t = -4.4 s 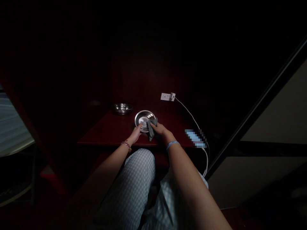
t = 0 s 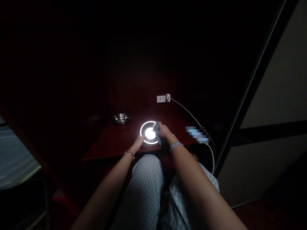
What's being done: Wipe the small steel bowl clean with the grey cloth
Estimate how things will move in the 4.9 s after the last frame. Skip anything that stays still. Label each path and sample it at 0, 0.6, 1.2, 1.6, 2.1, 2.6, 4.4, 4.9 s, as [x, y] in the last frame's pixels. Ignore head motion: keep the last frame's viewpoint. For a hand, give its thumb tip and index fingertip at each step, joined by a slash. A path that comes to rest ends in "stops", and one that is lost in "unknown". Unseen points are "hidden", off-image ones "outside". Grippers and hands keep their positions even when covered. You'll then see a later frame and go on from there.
small steel bowl: [151, 132] [145, 126] [148, 130] [151, 133] [151, 133] [149, 131] [145, 128] [144, 127]
grey cloth: [158, 131] [153, 127] [156, 130] [158, 131] [158, 129] [156, 127] [158, 119] [163, 119]
left hand: [148, 136]/[148, 131] [147, 131]/[147, 130] [148, 135]/[148, 135] [148, 137]/[148, 135] [149, 136]/[149, 134] [146, 133]/[147, 136] [140, 128]/[144, 126] [139, 127]/[143, 126]
right hand: [155, 131]/[157, 125] [153, 125]/[153, 122] [156, 128]/[156, 124] [157, 130]/[157, 125] [156, 128]/[157, 124] [155, 124]/[155, 123] [162, 116]/[160, 115] [170, 115]/[164, 112]

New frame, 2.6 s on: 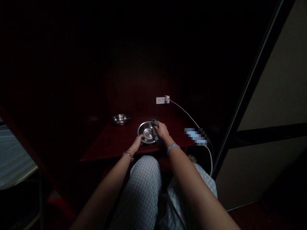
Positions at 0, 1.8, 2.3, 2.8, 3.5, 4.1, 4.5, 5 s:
small steel bowl: [148, 132] [144, 129] stops
grey cloth: [155, 128] [157, 120] [161, 120] [165, 117] [147, 126] [149, 124] [148, 129] [144, 126]
left hand: [145, 134]/[146, 137] [139, 129]/[143, 127] [138, 128]/[142, 127] [138, 128]/[143, 127] [140, 128]/[144, 127] [138, 128]/[143, 126] stops
right hand: [154, 125]/[154, 124] [161, 117]/[159, 116] [169, 117]/[163, 114] [168, 114]/[166, 112] [142, 133]/[140, 130] [144, 132]/[141, 127] [142, 132]/[144, 134] [141, 135]/[137, 131]

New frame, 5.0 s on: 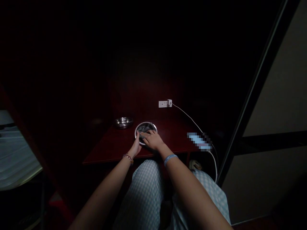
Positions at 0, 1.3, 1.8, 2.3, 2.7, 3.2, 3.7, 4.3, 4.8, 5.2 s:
small steel bowl: [145, 133] [147, 133] [146, 133] [145, 133] [148, 135] [151, 138] [151, 137] [147, 134] [147, 133] [153, 136]
grey cloth: [146, 130] [174, 122] [150, 126] [149, 128] [151, 128] [154, 127] stops
left hand: [138, 131]/[145, 130] [140, 131]/[141, 129] [140, 132]/[144, 130] [141, 131]/[145, 130] [143, 132]/[147, 131] [147, 134]/[148, 133] [145, 132]/[148, 132] [140, 132]/[145, 131] [142, 131]/[146, 130] [149, 136]/[150, 135]
right hand: [143, 139]/[139, 134] [178, 118]/[173, 115] [151, 126]/[147, 123] [147, 133]/[146, 124] [154, 128]/[154, 120] [154, 132]/[155, 129] [154, 132]/[156, 130] [153, 131]/[155, 131] [153, 130]/[157, 131] [158, 129]/[160, 128]

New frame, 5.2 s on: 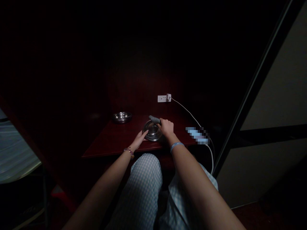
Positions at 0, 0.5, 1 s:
right hand: [158, 123]/[159, 122] [155, 124]/[158, 125] [154, 127]/[156, 127]

